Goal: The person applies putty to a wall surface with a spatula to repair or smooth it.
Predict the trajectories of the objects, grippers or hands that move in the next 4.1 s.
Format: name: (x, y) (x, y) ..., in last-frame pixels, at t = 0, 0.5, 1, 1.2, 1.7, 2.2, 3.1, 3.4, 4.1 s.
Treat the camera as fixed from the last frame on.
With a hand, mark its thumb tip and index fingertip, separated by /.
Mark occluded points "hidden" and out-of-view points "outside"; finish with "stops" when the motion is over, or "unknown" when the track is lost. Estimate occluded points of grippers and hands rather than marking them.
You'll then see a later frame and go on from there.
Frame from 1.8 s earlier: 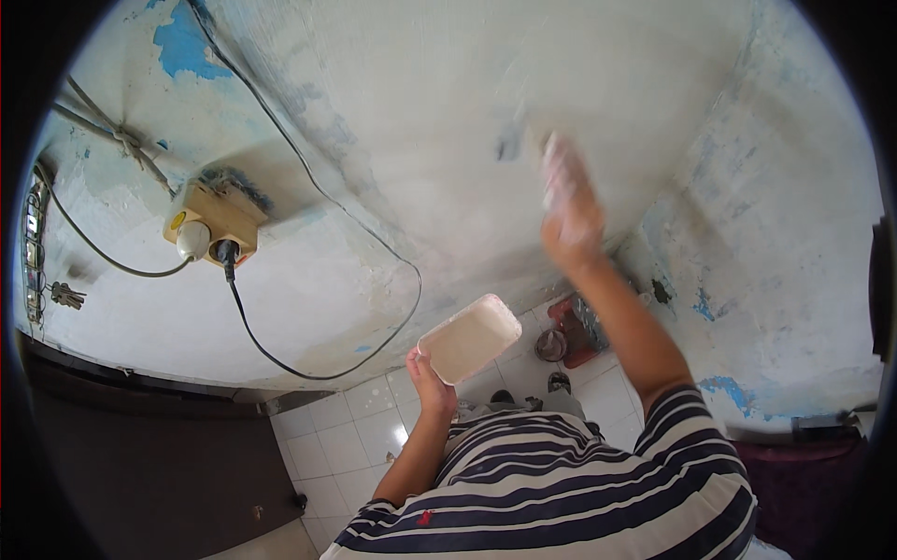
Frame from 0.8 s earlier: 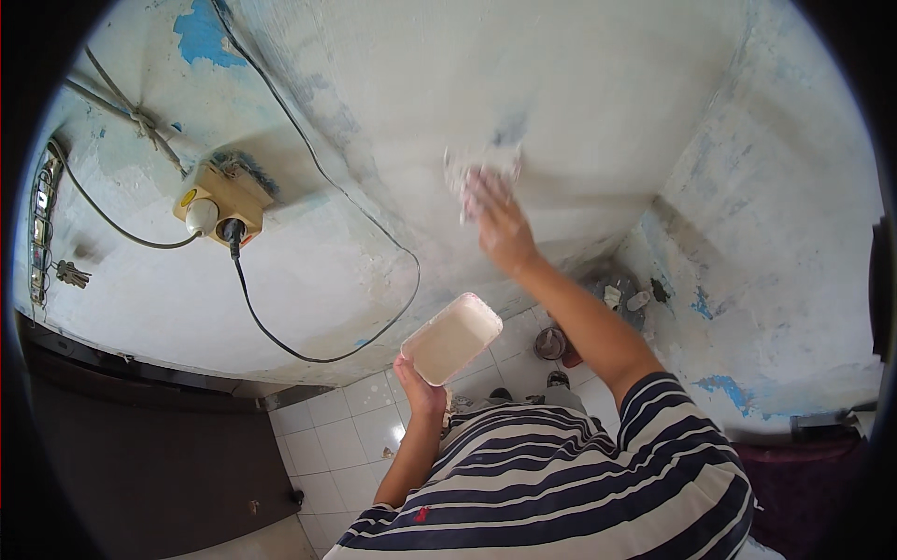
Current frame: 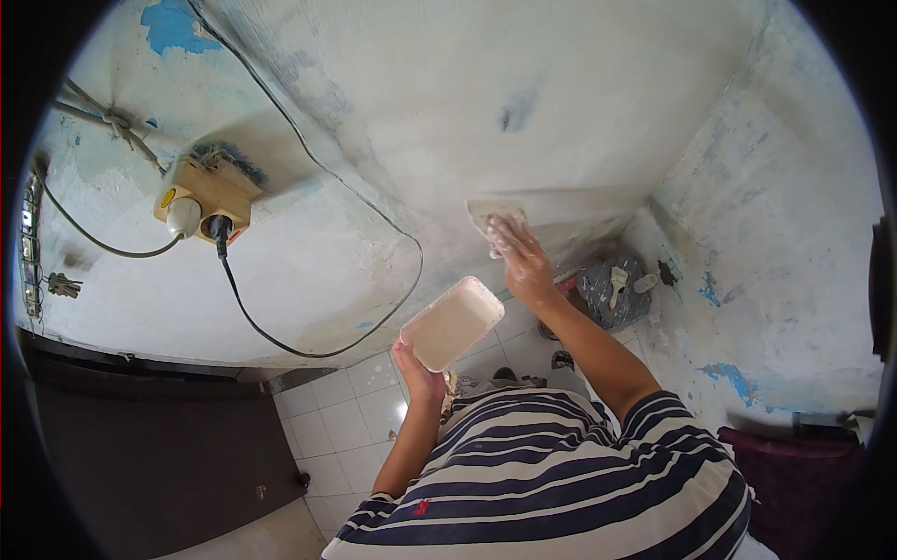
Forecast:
putty-covered red spatula: (496, 218) (516, 152) (534, 118) (501, 208) (537, 107) (588, 41) (550, 19) (482, 232) (484, 228)
right hand: (506, 244)/(492, 226) (506, 187)/(496, 168) (526, 169)/(514, 145) (509, 235)/(494, 218) (534, 155)/(519, 130) (596, 104)/(583, 67) (562, 87)/(537, 51) (503, 248)/(483, 236) (501, 254)/(480, 243)

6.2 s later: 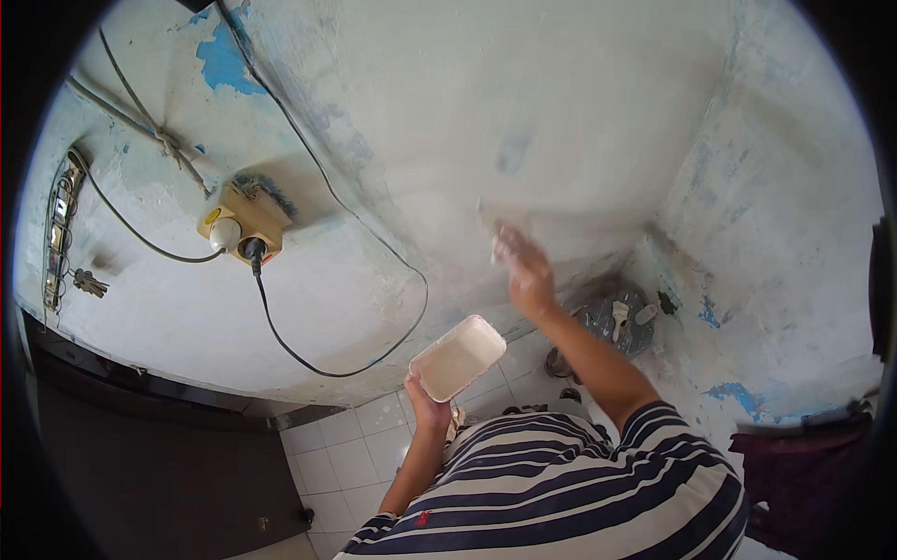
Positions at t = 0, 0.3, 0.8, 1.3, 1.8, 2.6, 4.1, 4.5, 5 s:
pink rectangular putty tub: (458, 358) (461, 359) (461, 357) (467, 359) (458, 362) (456, 357) (556, 281) (578, 277) (587, 282)
putty-covered red spatula: (499, 224) (538, 136) (480, 240) (512, 67) (483, 113) (451, 151) (586, 261) (619, 240) (630, 248)
left hand: (410, 373)/(424, 361) (412, 373)/(428, 357) (415, 370)/(428, 361) (419, 372)/(432, 361) (409, 377)/(424, 361) (408, 374)/(424, 358) (520, 293)/(515, 287) (544, 291)/(543, 280) (551, 302)/(554, 283)
right hand: (520, 242)/(502, 224) (558, 188)/(550, 158) (501, 266)/(480, 252) (536, 130)/(508, 95) (523, 173)/(494, 142) (483, 198)/(462, 177) (606, 304)/(597, 283) (639, 272)/(631, 253) (647, 277)/(637, 263)

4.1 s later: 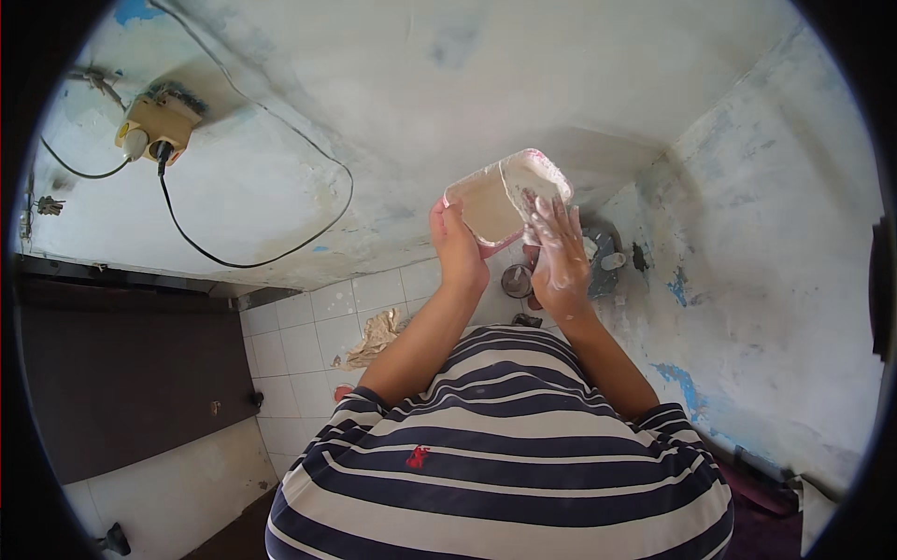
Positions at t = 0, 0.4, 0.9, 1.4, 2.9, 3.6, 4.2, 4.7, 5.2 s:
pink rectangular putty tub: (502, 199) (530, 201) (541, 209) (550, 211) (568, 211) (568, 218) (557, 224) stops
putty-covered red spatula: (534, 185) (585, 173) (599, 187) (609, 183) (641, 174) (630, 180) (604, 191) (605, 193) (614, 190)
left hand: (455, 203)/(455, 195) (484, 206)/(490, 194) (490, 220)/(503, 200) (497, 222)/(509, 203) (521, 222)/(520, 204) (524, 229)/(524, 209) (510, 232)/(511, 215) stops
right hand: (547, 241)/(539, 213) (600, 217)/(594, 192) (612, 226)/(602, 206) (626, 217)/(619, 195) (646, 211)/(651, 209) (636, 215)/(640, 209) (617, 230)/(616, 210) (620, 228)/(616, 211) (626, 221)/(627, 215)

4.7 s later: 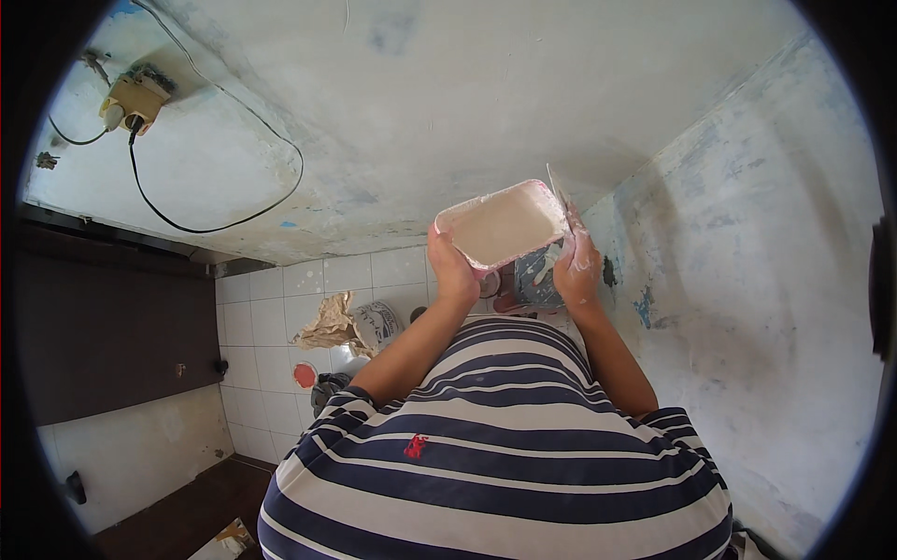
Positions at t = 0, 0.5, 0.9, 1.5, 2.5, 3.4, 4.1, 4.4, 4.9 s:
pink rectangular putty tub: (502, 225) (503, 220) (505, 223) (500, 226) (497, 228) (472, 231) (432, 231) (427, 226) (423, 227)
putty-covered red spatula: (559, 195) (570, 193) (574, 190) (559, 197) (585, 198) (552, 193) (494, 201) (492, 198) (479, 197)
left hand: (449, 227)/(459, 214) (447, 224)/(455, 209) (449, 228)/(456, 214) (438, 233)/(453, 216) (437, 239)/(446, 222) (411, 238)/(420, 221) (370, 235)/(383, 217) (371, 230)/(382, 213) (365, 231)/(375, 215)
right hand: (572, 234)/(569, 215) (579, 227)/(582, 221) (584, 227)/(587, 223) (574, 241)/(574, 215) (597, 235)/(599, 227) (559, 237)/(562, 230) (503, 244)/(507, 221) (501, 246)/(505, 224) (495, 240)/(491, 216)

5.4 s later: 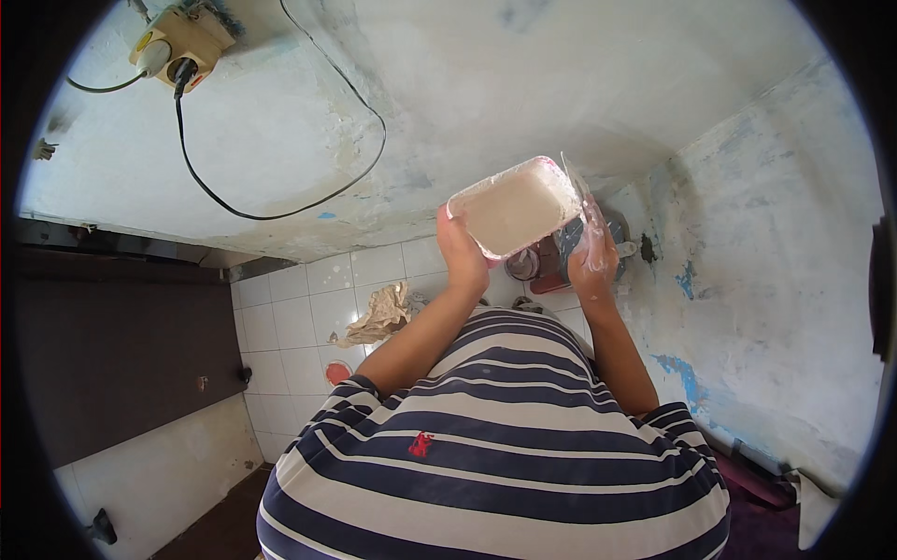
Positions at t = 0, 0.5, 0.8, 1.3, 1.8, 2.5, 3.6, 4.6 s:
pink rectangular putty tub: (514, 209) (504, 210) (511, 210) (518, 212) (535, 212) (583, 199) (605, 203) (597, 205)
putty-covered red spatula: (575, 182) (565, 182) (569, 179) (585, 186) (596, 184) (640, 171) (652, 173) (642, 174)
left hand: (456, 211)/(462, 196) (449, 219)/(455, 202) (449, 218)/(458, 201) (461, 216)/(466, 199) (476, 219)/(480, 200) (527, 212)/(532, 193) (560, 217)/(563, 201) (548, 218)/(549, 201)
right hand: (591, 231)/(588, 202) (585, 225)/(578, 201) (587, 222)/(584, 198) (596, 227)/(597, 213) (608, 224)/(608, 201) (654, 210)/(653, 188) (666, 207)/(665, 191) (659, 206)/(658, 191)

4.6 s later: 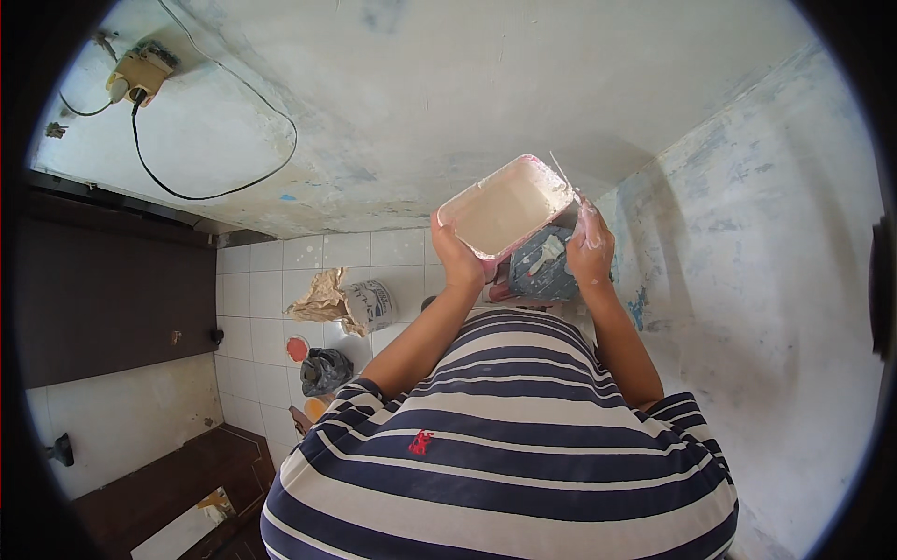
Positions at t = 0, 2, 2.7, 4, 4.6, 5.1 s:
putty-covered red spatula: (565, 179) (579, 172) (581, 172) (575, 173) (570, 178) (611, 178)
left hand: (444, 218)/(453, 201) (459, 221)/(466, 207) (461, 223)/(467, 211) (466, 217)/(470, 202) (464, 221)/(465, 203) (460, 223)/(465, 205)
right hand: (583, 217)/(582, 199) (593, 210)/(593, 200) (593, 208)/(594, 195) (585, 209)/(585, 194) (584, 213)/(583, 194) (620, 213)/(623, 198)

